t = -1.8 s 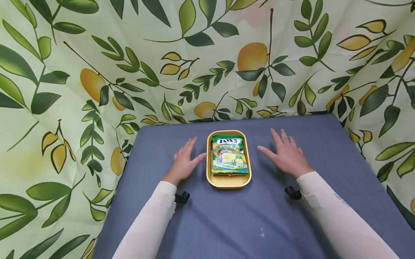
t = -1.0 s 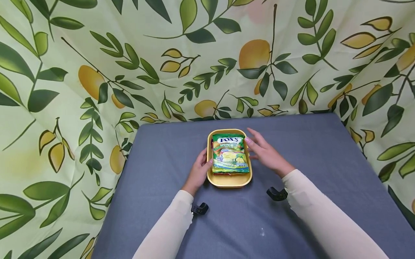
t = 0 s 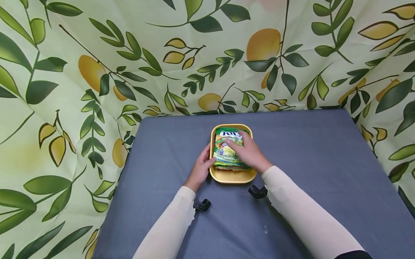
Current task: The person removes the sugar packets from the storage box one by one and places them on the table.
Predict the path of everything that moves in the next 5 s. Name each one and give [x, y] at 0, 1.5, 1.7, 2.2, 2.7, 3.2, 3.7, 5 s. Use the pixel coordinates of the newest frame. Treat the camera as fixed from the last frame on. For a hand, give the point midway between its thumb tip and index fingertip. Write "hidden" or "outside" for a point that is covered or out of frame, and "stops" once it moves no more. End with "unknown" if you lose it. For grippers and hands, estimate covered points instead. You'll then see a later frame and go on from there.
green Fox's candy packet: [231, 149] [230, 149] [231, 149] [234, 148] [246, 144] [268, 134] [275, 136] [271, 140]
right hand: [236, 135] [232, 139] [233, 139] [237, 137] [250, 132] [276, 122] [285, 123] [278, 129]

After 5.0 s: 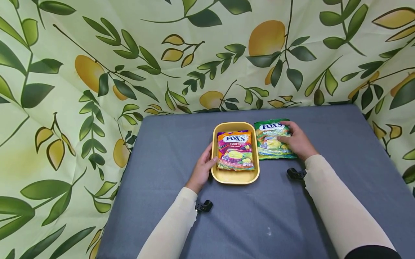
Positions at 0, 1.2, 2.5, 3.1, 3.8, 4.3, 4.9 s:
right hand: [283, 128] [308, 129] [275, 123] [254, 133] [238, 140] stops

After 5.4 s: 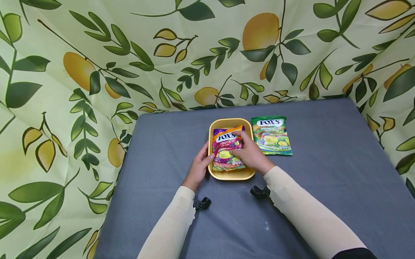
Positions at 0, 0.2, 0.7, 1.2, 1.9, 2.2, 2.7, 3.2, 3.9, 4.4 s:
orange and pink Fox's Fruits candy packet: [230, 148] [229, 148] [230, 148] [230, 146] [247, 136] [259, 134] [275, 134] [292, 134] [308, 134] [312, 135]
right hand: [233, 141] [233, 141] [233, 140] [235, 139] [257, 128] [269, 125] [290, 124] [307, 124] [323, 124] [326, 124]

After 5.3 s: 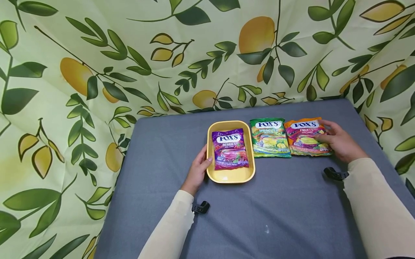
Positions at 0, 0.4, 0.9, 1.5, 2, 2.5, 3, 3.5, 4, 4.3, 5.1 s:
right hand: [322, 126] [332, 126] [339, 126] [340, 122] [333, 119] [310, 120] [286, 127] [261, 132] [243, 136] [235, 140] [233, 141]

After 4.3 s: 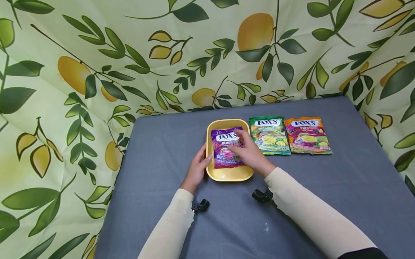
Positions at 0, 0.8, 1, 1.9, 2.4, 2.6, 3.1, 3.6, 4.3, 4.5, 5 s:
purple Fox's Berries candy packet: [229, 147] [228, 148] [228, 148] [227, 147] [226, 147] [226, 147] [226, 145] [226, 139] [240, 135] [244, 135] [262, 138]
right hand: [234, 138] [233, 139] [230, 141] [229, 139] [229, 141] [229, 141] [230, 139] [233, 135] [249, 130] [254, 130] [272, 132]

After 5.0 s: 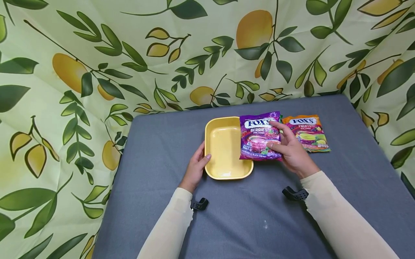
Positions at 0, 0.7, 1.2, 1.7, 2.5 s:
purple Fox's Berries candy packet: [261, 136] [279, 147] [275, 163] [275, 171] [275, 172]
right hand: [271, 131] [291, 141] [288, 157] [285, 165] [290, 166]

